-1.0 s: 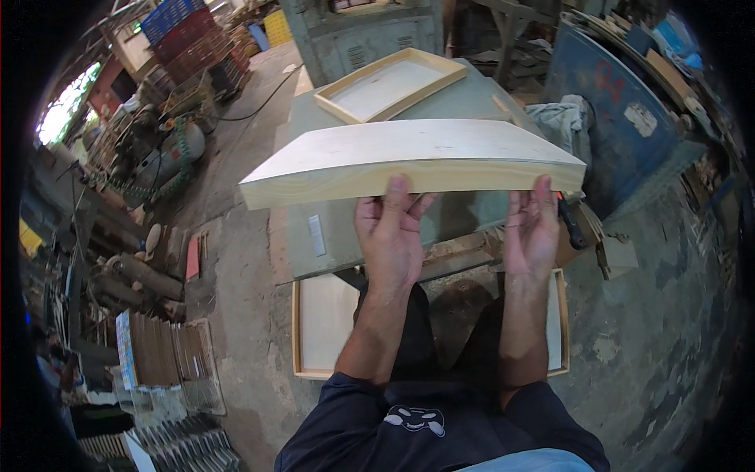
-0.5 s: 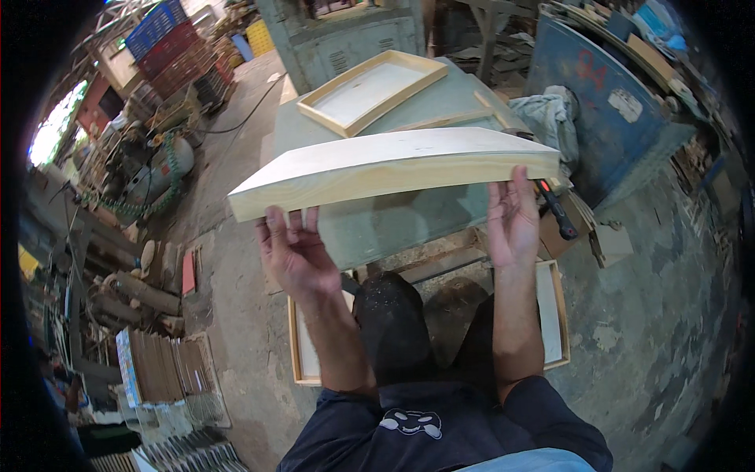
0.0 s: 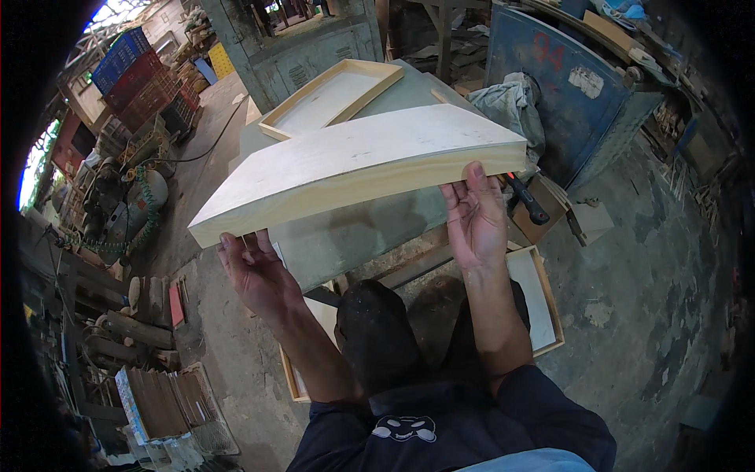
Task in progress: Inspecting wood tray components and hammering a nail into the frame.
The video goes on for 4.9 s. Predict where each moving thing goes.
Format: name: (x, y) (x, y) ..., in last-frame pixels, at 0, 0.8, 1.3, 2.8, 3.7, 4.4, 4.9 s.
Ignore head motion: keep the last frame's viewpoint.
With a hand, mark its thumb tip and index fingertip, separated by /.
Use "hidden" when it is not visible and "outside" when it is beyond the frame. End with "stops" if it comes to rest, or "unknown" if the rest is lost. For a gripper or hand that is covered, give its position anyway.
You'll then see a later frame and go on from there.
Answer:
wooden tray with white plywood base: (356, 168) (335, 196) (336, 214) (344, 218) (354, 229) stops
left hand: (221, 239)/(228, 225) (213, 279)/(215, 262) (225, 306)/(226, 291) (269, 305)/(280, 304) (413, 226)/(413, 213) (420, 211)/(416, 200) (419, 210)/(409, 193)
right hand: (484, 167)/(473, 153) (426, 201)/(415, 189) (405, 235)/(397, 224) (444, 150)/(444, 147) (445, 173)/(442, 172) (436, 202)/(424, 202) (434, 205)/(424, 204)

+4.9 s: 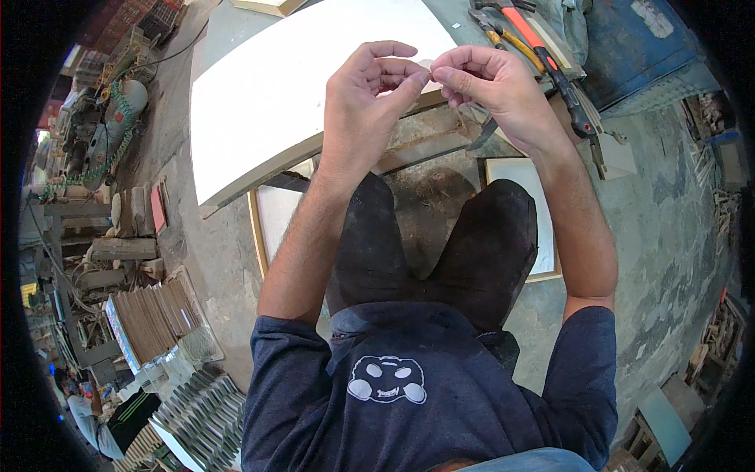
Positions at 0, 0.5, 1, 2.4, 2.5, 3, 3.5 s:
small nail: (431, 72) (432, 68) (430, 81) (428, 84) (427, 83) (432, 84) (427, 91)
claw hammer with orange and black handle: (544, 57) (544, 57) (544, 57) (544, 57) (544, 57) (544, 57) (541, 39)
left hand: (422, 76)/(411, 53) (420, 72)/(420, 60) (425, 81)/(425, 74) (420, 84)/(421, 78) (420, 83)/(421, 78) (423, 90)/(424, 83) (421, 92)/(419, 88)
right hand: (445, 72)/(431, 71) (450, 68)/(435, 70) (485, 50)/(472, 46) (493, 41)/(486, 40) (492, 41)/(486, 40) (530, 18)/(528, 17) (527, 39)/(542, 40)

